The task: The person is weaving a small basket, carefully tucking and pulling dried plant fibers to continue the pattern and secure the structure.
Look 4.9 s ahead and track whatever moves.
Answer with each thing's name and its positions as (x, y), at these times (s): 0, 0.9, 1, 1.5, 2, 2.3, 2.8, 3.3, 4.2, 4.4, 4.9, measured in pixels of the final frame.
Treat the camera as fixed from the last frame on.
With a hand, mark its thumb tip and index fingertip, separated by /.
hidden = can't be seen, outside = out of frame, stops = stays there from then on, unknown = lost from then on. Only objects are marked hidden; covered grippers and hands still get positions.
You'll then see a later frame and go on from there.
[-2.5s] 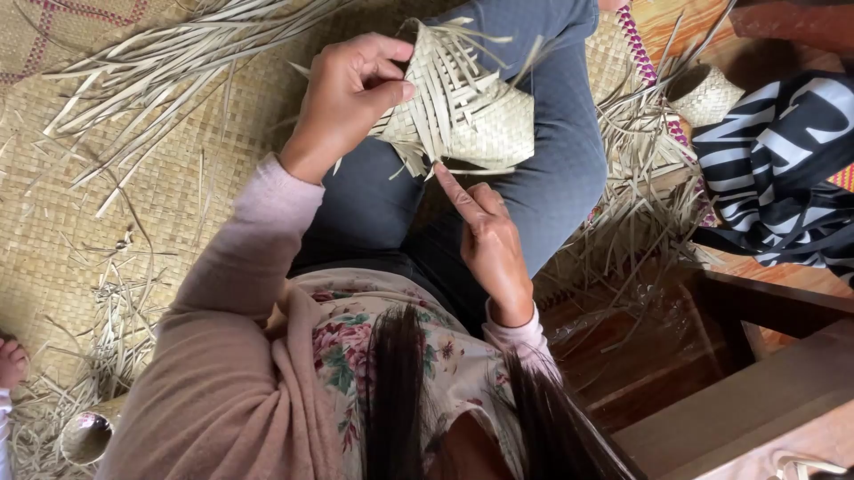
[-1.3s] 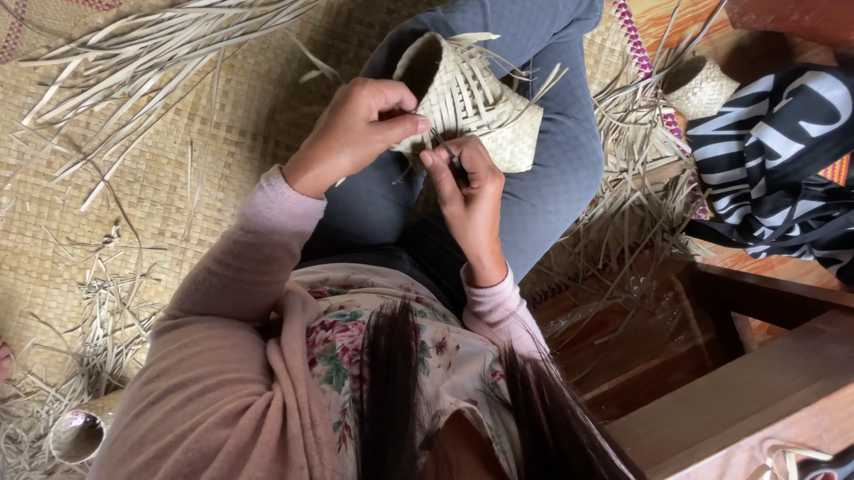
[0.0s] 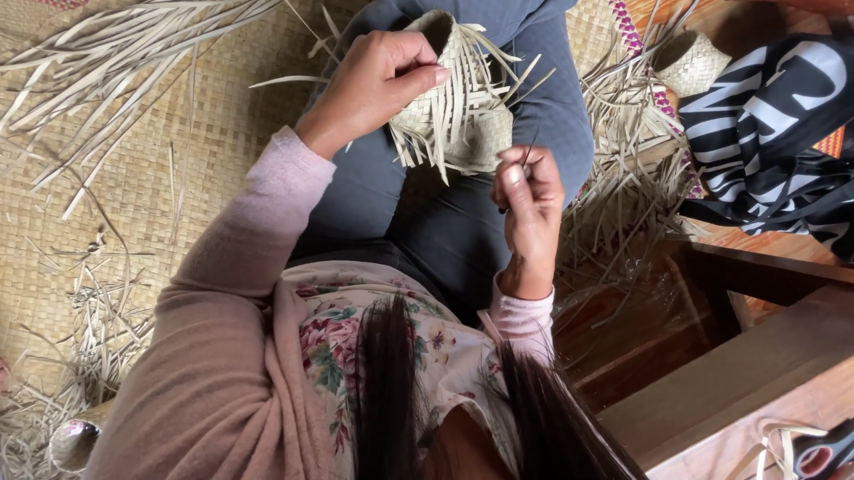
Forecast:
small black-handled metal awl: (526, 159) (499, 180) (509, 174) (464, 156) (477, 157) (500, 157) hidden hidden hidden hidden (435, 134)
left hand: (442, 77)/(432, 85) (422, 114)/(437, 86) (414, 111)/(430, 72) (414, 133)/(438, 84) (411, 138)/(428, 88) (409, 136)/(431, 87) (414, 125)/(429, 92) (402, 109)/(421, 90) (397, 109)/(423, 87) (391, 109)/(414, 89) (400, 112)/(420, 102)
right hand: (509, 169)/(505, 156) (469, 183)/(470, 176) (488, 173)/(492, 162) (436, 156)/(436, 154) (458, 157)/(457, 161) (478, 160)/(479, 168) (470, 169)/(468, 125) (444, 174)/(421, 125) (429, 155)/(424, 118) (429, 160)/(418, 119) (427, 144)/(432, 120)

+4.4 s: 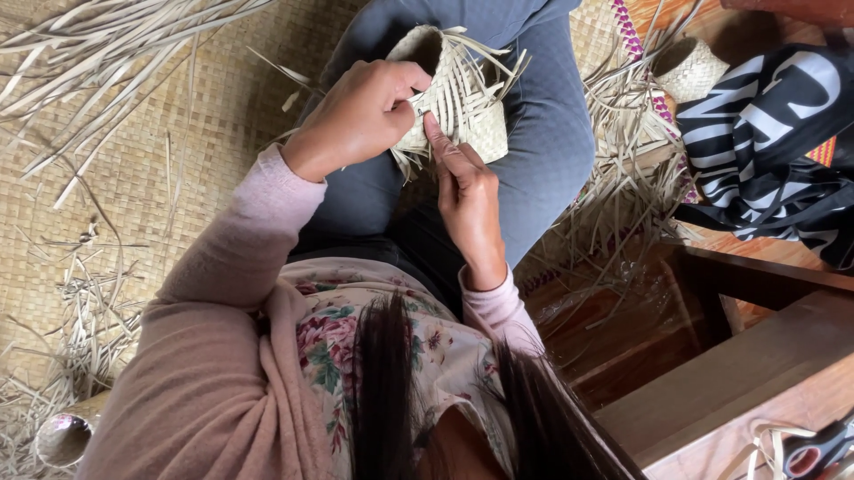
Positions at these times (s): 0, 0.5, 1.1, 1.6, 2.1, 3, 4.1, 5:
partly woven straw basket: (452, 99) (453, 100) (454, 98) (451, 101) (451, 99) (454, 101) (444, 79) (443, 119)
small black-handled metal awl: hidden (444, 137) (448, 147) (445, 137) (444, 143) (442, 147) (493, 207) hidden
left hand: (401, 110)/(425, 91) (410, 114)/(430, 105) (429, 153)/(437, 148) (408, 113)/(424, 103) (413, 106)/(424, 112) (419, 101)/(409, 103) (425, 60)/(385, 63) (407, 96)/(398, 109)
right hand: (436, 163)/(427, 122) (436, 146)/(442, 122) (438, 157)/(442, 128) (440, 152)/(444, 126) (437, 153)/(438, 128) (437, 157)/(443, 141) (459, 197)/(478, 161) (423, 155)/(409, 134)

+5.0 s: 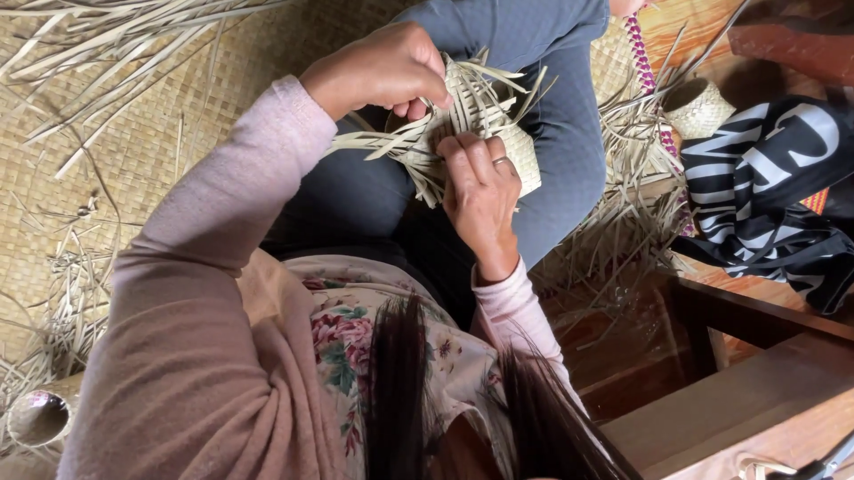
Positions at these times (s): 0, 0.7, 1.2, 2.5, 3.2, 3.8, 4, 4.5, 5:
partly woven straw basket: (475, 128) (479, 118) (484, 116) (478, 112) (483, 100) (478, 111) stops
left hand: (441, 102)/(431, 114) (438, 98)/(429, 102) (443, 105)/(442, 102) (429, 111)/(445, 114) (454, 108)/(416, 113) (457, 103)/(436, 121) (458, 108)/(439, 124) (452, 129)/(462, 128) (444, 117)/(441, 119)
right hand: (452, 160)/(442, 139) (458, 183)/(473, 168) (472, 178)/(458, 131) (455, 161)/(458, 127) (456, 156)/(457, 129) (457, 170)/(458, 140) (457, 168)/(467, 134) (470, 162)/(474, 132) (466, 163)/(468, 136)

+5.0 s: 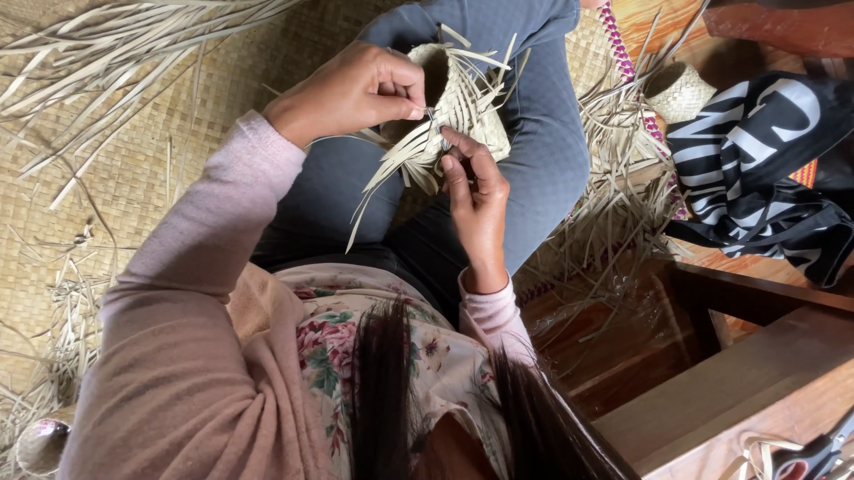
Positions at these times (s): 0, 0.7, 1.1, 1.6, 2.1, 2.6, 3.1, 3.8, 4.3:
left hand: (419, 117)/(416, 119) (424, 119)/(422, 118) (432, 117)/(425, 118) (432, 115)/(429, 110) (451, 112)/(411, 115) (429, 127)/(421, 83) (460, 125)/(428, 119) (441, 117)/(424, 114) (437, 124)/(421, 121)
right hand: (444, 161)/(445, 134) (447, 160)/(447, 133) (449, 158)/(449, 133) (448, 161)/(446, 136) (443, 160)/(444, 133) (444, 171)/(444, 147) (450, 169)/(455, 137) (441, 177)/(446, 139) (446, 186)/(442, 142)

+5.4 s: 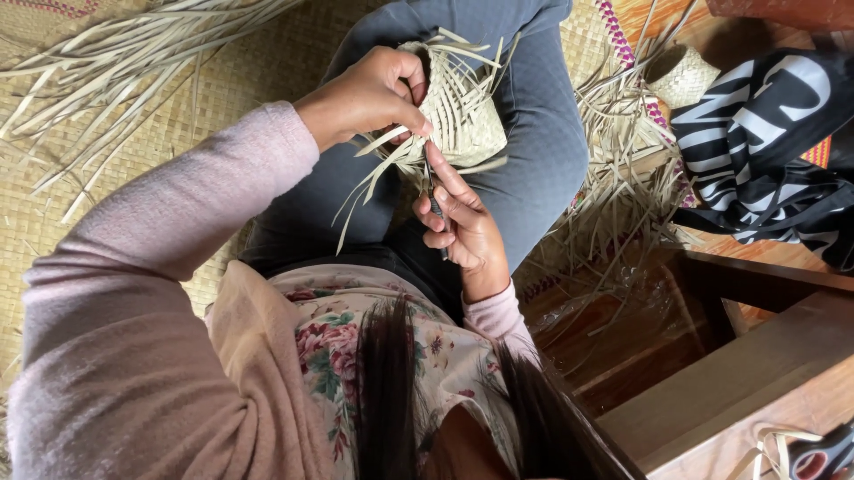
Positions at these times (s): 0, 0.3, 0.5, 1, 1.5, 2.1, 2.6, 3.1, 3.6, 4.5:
partly woven straw basket: (451, 107) (449, 66) (442, 105) (417, 134) (416, 136) (422, 142) stops
small black-handled metal awl: (435, 203) (487, 202) (528, 202) (463, 163) (450, 163) (471, 154) (467, 98) (466, 102) (469, 111) hidden
left hand: (423, 130)/(419, 107) (398, 58)/(389, 44) (420, 100)/(408, 79) (384, 94)/(399, 71) (401, 105)/(380, 116) (418, 111)/(418, 109) (414, 131)/(429, 126) (404, 136)/(417, 107) (409, 138)/(421, 106) (410, 119)/(421, 116)
right hand: (437, 194)/(431, 148) (455, 190)/(454, 159) (501, 189)/(510, 184) (417, 161)/(437, 140) (407, 171)/(426, 146) (442, 144)/(445, 132) (427, 113)/(438, 112) (434, 104)/(441, 113) (435, 111)/(443, 119) (455, 145)/(436, 122)

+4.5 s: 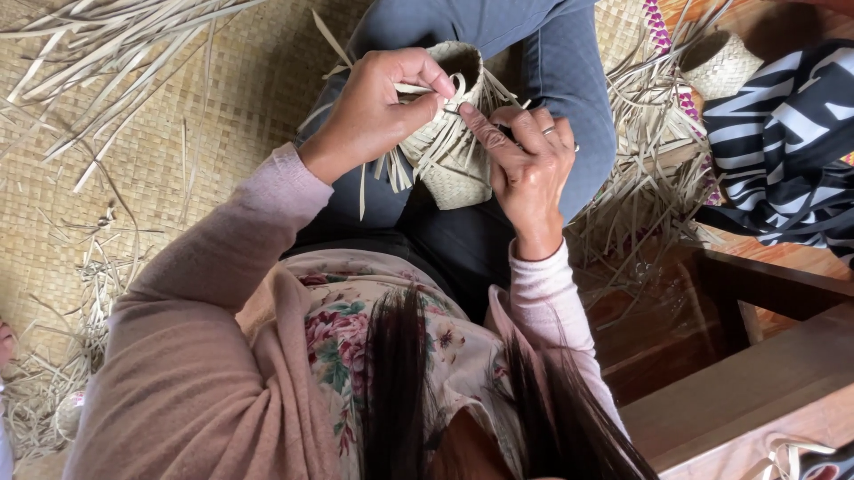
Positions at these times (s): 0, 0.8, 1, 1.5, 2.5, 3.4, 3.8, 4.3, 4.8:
partly woven straw basket: (450, 129) (450, 127) (451, 127) (448, 126) (454, 109) (456, 111) (453, 104) (456, 108) (449, 104)
small black-handled metal awl: hidden hidden hidden (498, 147) (505, 128) (521, 142) (477, 116) (476, 123) (494, 135)
left hand: (436, 101)/(448, 97) (434, 108)/(449, 98) (435, 106)/(452, 98) (426, 100)/(437, 76) (465, 127)/(474, 62) (469, 135)/(485, 70) (448, 115)/(453, 38) (462, 118)/(468, 37) (449, 103)/(438, 21)
right hand: (482, 131)/(464, 105) (482, 133)/(461, 106) (486, 133)/(462, 105) (465, 134)/(472, 122) (489, 129)/(484, 120) (475, 140)/(494, 128) (470, 115)/(476, 110) (481, 125)/(484, 115) (466, 138)/(465, 121)

